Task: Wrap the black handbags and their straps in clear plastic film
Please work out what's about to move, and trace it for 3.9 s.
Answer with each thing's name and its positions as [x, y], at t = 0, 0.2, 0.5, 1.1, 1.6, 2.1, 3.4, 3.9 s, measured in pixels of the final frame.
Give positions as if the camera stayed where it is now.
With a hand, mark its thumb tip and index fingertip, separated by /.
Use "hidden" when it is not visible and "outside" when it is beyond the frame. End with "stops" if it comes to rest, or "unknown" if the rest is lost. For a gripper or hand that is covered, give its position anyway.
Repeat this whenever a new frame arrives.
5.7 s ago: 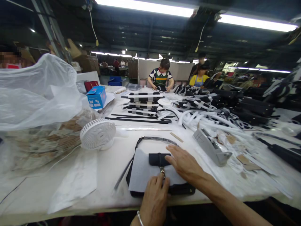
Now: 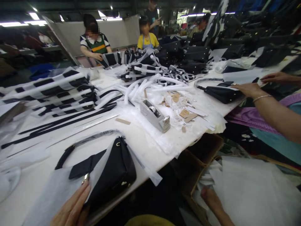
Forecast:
translucent protective sheet: [54, 195] [54, 195] [54, 195] [54, 195] [54, 195] [54, 195] [54, 195] [54, 188]
white foam pad: hidden [214, 197] [182, 164] [54, 204] [54, 209] [60, 204] [84, 198] [81, 190]

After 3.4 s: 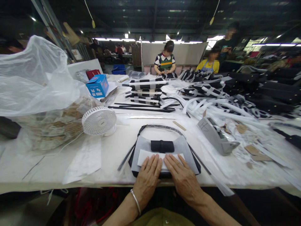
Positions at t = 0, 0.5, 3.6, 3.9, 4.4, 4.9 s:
black handbag: [163, 157] [162, 155] [157, 146] [146, 125] [157, 129] [168, 149]
translucent protective sheet: [143, 146] [144, 143] [137, 140] [152, 104] [154, 114] [150, 136]
white foam pad: [161, 161] [161, 155] [137, 149] [144, 149] [155, 150] [167, 150]
clear plastic film strip: hidden hidden [198, 146] [172, 153] [172, 163] [165, 146]
left hand: [156, 174]/[162, 160] [155, 171]/[163, 156] [142, 159]/[149, 145] [141, 142]/[137, 137] [148, 142]/[148, 135] [162, 158]/[170, 151]
right hand: [174, 171]/[164, 159] [166, 175]/[165, 155] [191, 136]/[188, 137] [170, 146]/[172, 144] [166, 154]/[164, 142] unknown

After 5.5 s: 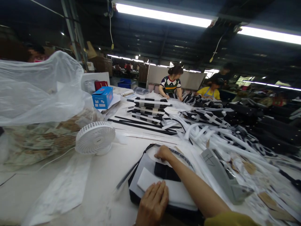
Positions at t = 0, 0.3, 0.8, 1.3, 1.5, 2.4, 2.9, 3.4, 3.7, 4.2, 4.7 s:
black handbag: [164, 182] [159, 188] [159, 190] [159, 183] [166, 185] [175, 179] [169, 192] stops
translucent protective sheet: [146, 164] [138, 167] [139, 163] [139, 161] [141, 159] [146, 160] [148, 168] stops
white foam pad: [166, 188] [158, 193] [150, 187] [158, 187] [146, 174] [162, 190] [174, 200] [170, 199] stops
clear plastic film strip: [160, 157] [167, 157] [163, 169] [168, 183] [167, 174] [175, 180] [180, 184] [178, 180] [182, 182] [184, 191] [185, 190]
left hand: [162, 200]/[169, 189] [156, 208]/[162, 191] [147, 197]/[159, 187] [145, 197]/[161, 183] [150, 191]/[162, 177] [165, 184]/[173, 173] [165, 210]/[175, 198] [164, 209]/[175, 196] [165, 209]/[174, 196] [165, 209]/[174, 196] [162, 210]/[174, 196]
right hand: [155, 156]/[158, 155] [166, 156]/[168, 156] [162, 181]/[161, 182] [166, 212]/[164, 216] outside unknown

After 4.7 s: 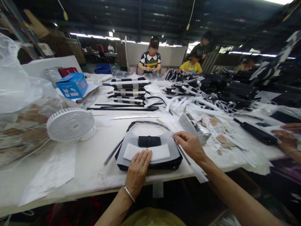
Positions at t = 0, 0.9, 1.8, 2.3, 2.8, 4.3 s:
left hand: [142, 163]/[152, 152] [145, 165]/[155, 154] [160, 158]/[165, 155] [160, 171]/[165, 161] [158, 168]/[165, 157] [159, 169]/[167, 162]
right hand: [174, 135]/[172, 137] [166, 160]/[160, 159] [167, 164]/[160, 162] [171, 189]/[162, 185] [178, 174]/[169, 175] [171, 180]/[165, 180]

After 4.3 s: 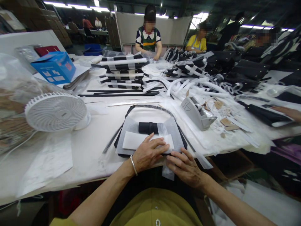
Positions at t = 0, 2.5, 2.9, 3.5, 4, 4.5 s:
black handbag: [150, 138] [150, 138] [150, 138] [147, 133] [147, 133] [151, 133]
long whitish film strip: hidden [178, 82] [193, 98] [181, 183] [142, 186] hidden
right hand: [173, 165]/[167, 165] [174, 87]/[175, 87] [202, 103]/[199, 100] [186, 176]/[187, 174] [159, 201]/[159, 177] unknown

